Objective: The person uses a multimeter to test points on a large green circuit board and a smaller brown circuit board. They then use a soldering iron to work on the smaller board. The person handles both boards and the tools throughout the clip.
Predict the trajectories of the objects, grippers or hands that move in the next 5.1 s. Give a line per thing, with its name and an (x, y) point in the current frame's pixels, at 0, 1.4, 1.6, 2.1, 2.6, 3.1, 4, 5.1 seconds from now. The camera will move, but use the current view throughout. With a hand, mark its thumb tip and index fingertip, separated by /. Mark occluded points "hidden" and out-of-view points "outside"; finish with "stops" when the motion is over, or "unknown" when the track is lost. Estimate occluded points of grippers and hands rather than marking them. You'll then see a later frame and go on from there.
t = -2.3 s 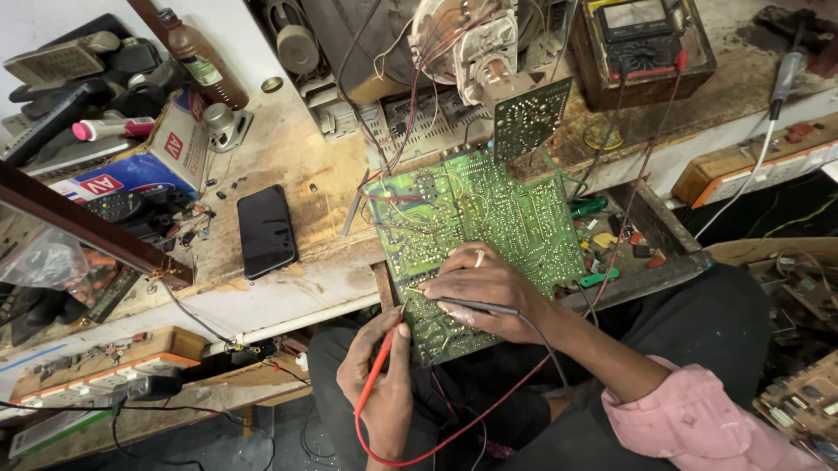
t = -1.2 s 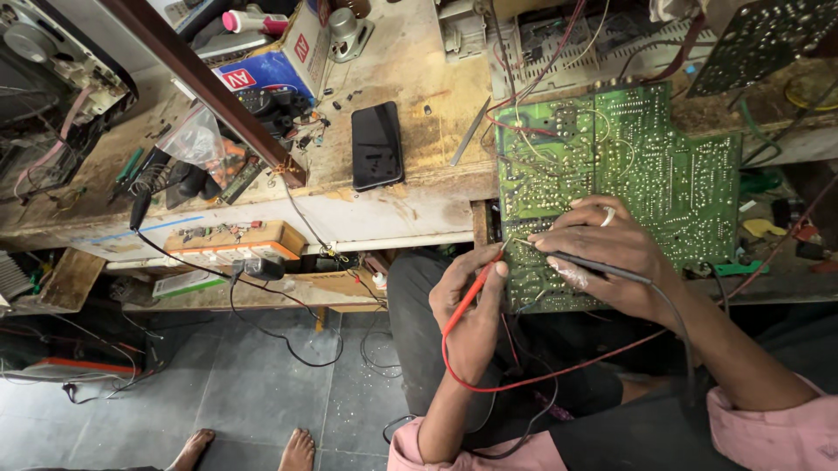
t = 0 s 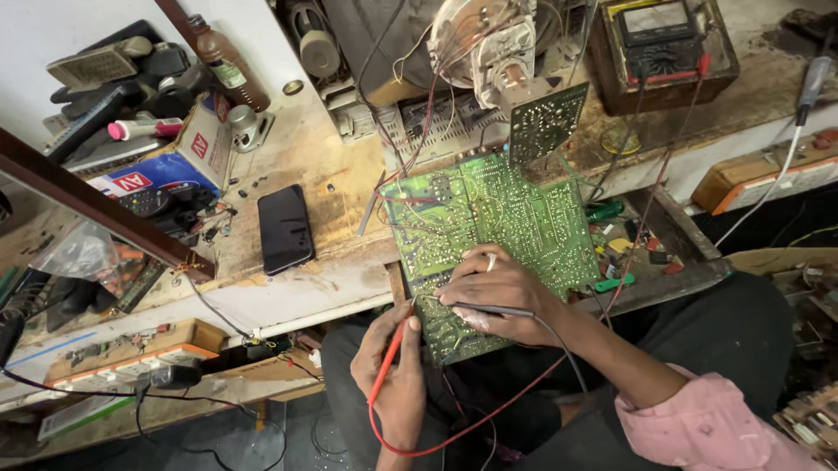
red multimeter probe: (389, 356) (397, 344) (398, 345) (394, 349) (392, 346) (407, 355) (410, 351) (407, 346)
black multimeter probe: (491, 309) (502, 298) (499, 301) (493, 304) (491, 307) (490, 290) (486, 282) (481, 286)
right hand: (462, 314)/(443, 298) (475, 303)/(458, 277) (475, 306)/(454, 279) (470, 311)/(449, 284) (464, 309)/(445, 287) (462, 298)/(448, 276) (454, 292)/(443, 273) (448, 296)/(439, 276)

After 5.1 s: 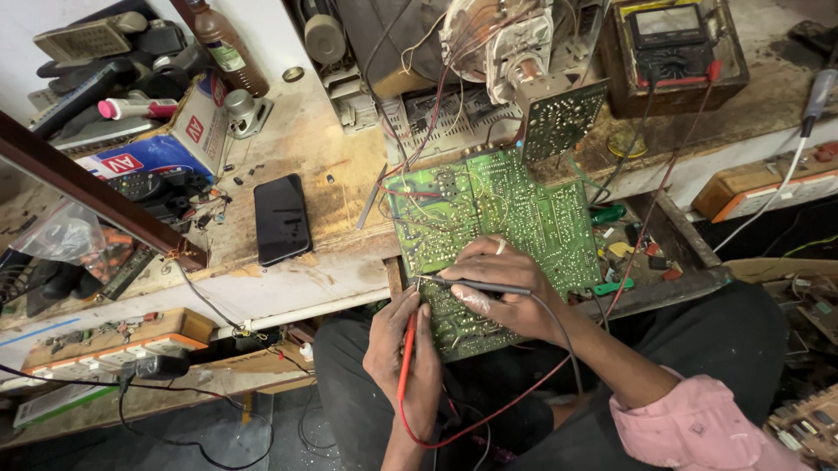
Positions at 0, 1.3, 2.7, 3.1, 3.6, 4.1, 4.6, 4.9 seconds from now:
red multimeter probe: (409, 345) (393, 343) (398, 323) (398, 320) (398, 318) (402, 313) stops
left hand: (423, 305)/(415, 294) (415, 303)/(410, 290) (422, 284)/(413, 273) (423, 282)/(414, 268) (424, 281)/(414, 268) (431, 277)/(422, 263) stops
right hand: (453, 296)/(445, 274) (472, 276)/(472, 253) (467, 282)/(460, 259) (468, 278)/(466, 257) (469, 280)/(467, 258) (469, 274)/(462, 246) stops

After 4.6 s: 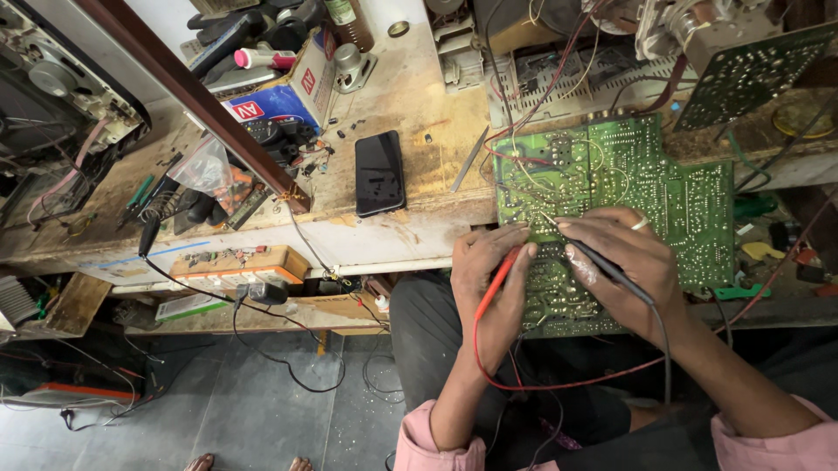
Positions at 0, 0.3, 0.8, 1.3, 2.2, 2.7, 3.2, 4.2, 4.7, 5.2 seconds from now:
red multimeter probe: (496, 283) (496, 280) (490, 278) (483, 278) (487, 278) (484, 278) (478, 278) (534, 319) (589, 284) (642, 251)
black multimeter probe: (606, 266) (606, 266) (602, 270) (600, 272) (603, 268) (599, 268) (597, 269) (581, 321) (557, 307) (534, 293)
left hand: (532, 248)/(525, 234) (531, 249)/(526, 232) (526, 246)/(518, 231) (521, 245)/(516, 231) (523, 245)/(518, 232) (520, 244)/(516, 230) (516, 245)/(511, 230) (546, 265)/(543, 236) unknown
right hand: (568, 257)/(563, 225) (568, 257)/(563, 226) (567, 260)/(563, 227) (564, 262)/(560, 228) (567, 254)/(561, 225) (562, 256)/(561, 225) (563, 259)/(559, 227) (565, 291)/(557, 260) unknown

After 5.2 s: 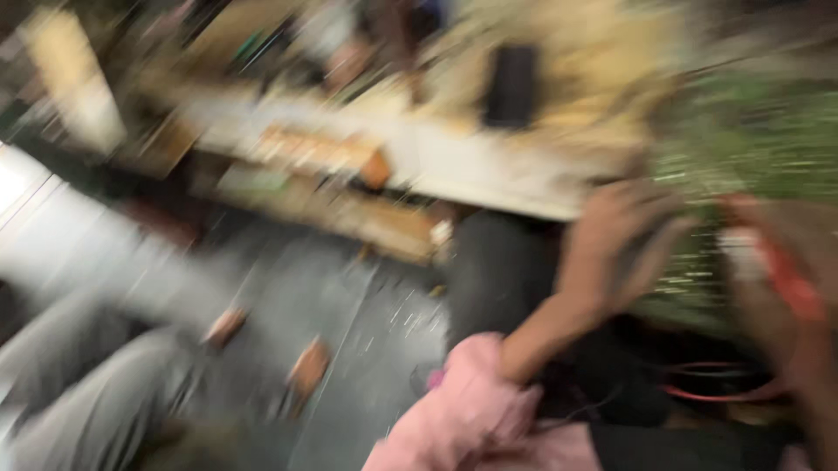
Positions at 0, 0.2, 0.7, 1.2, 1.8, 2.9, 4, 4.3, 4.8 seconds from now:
red multimeter probe: (775, 262) (765, 264) (745, 259) (750, 265) (742, 260) (751, 262) (752, 260) (759, 257) (775, 254)
black multimeter probe: (641, 266) (633, 258) (626, 254) (623, 251) (617, 250) (614, 249) (630, 252) stops
left hand: (693, 220)/(689, 198) (683, 226)/(686, 204) (668, 224)/(676, 203) (667, 224)/(671, 203) (659, 222)/(663, 205) (665, 221)/(666, 203) (675, 226)/(680, 203) (680, 225)/(687, 201) (676, 223)/(678, 200)
right hand: (730, 242)/(744, 220) (743, 248)/(759, 223) (708, 244)/(726, 213) (707, 243)/(723, 213) (705, 239)/(719, 214) (711, 238)/(729, 213) (712, 242)/(728, 209) (716, 241)/(733, 207) (726, 230)/(740, 202)

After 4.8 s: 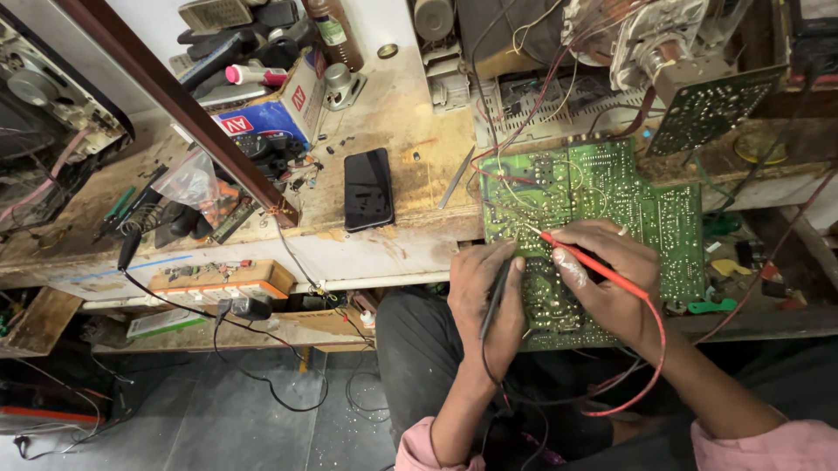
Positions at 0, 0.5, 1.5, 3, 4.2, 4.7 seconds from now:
red multimeter probe: (594, 264) (591, 267) (590, 267) (599, 239) (589, 239) (599, 255)

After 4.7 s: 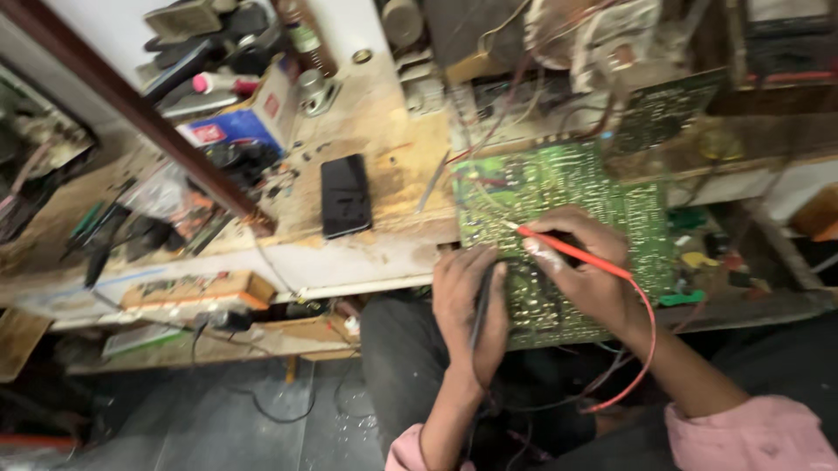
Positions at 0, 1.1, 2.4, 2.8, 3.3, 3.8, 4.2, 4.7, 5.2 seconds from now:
red multimeter probe: (574, 253) (571, 252) (566, 253) (563, 253) (565, 252) (561, 252) stops
right hand: (527, 245)/(530, 224) (522, 248)/(522, 231) (520, 248)/(518, 233) stops

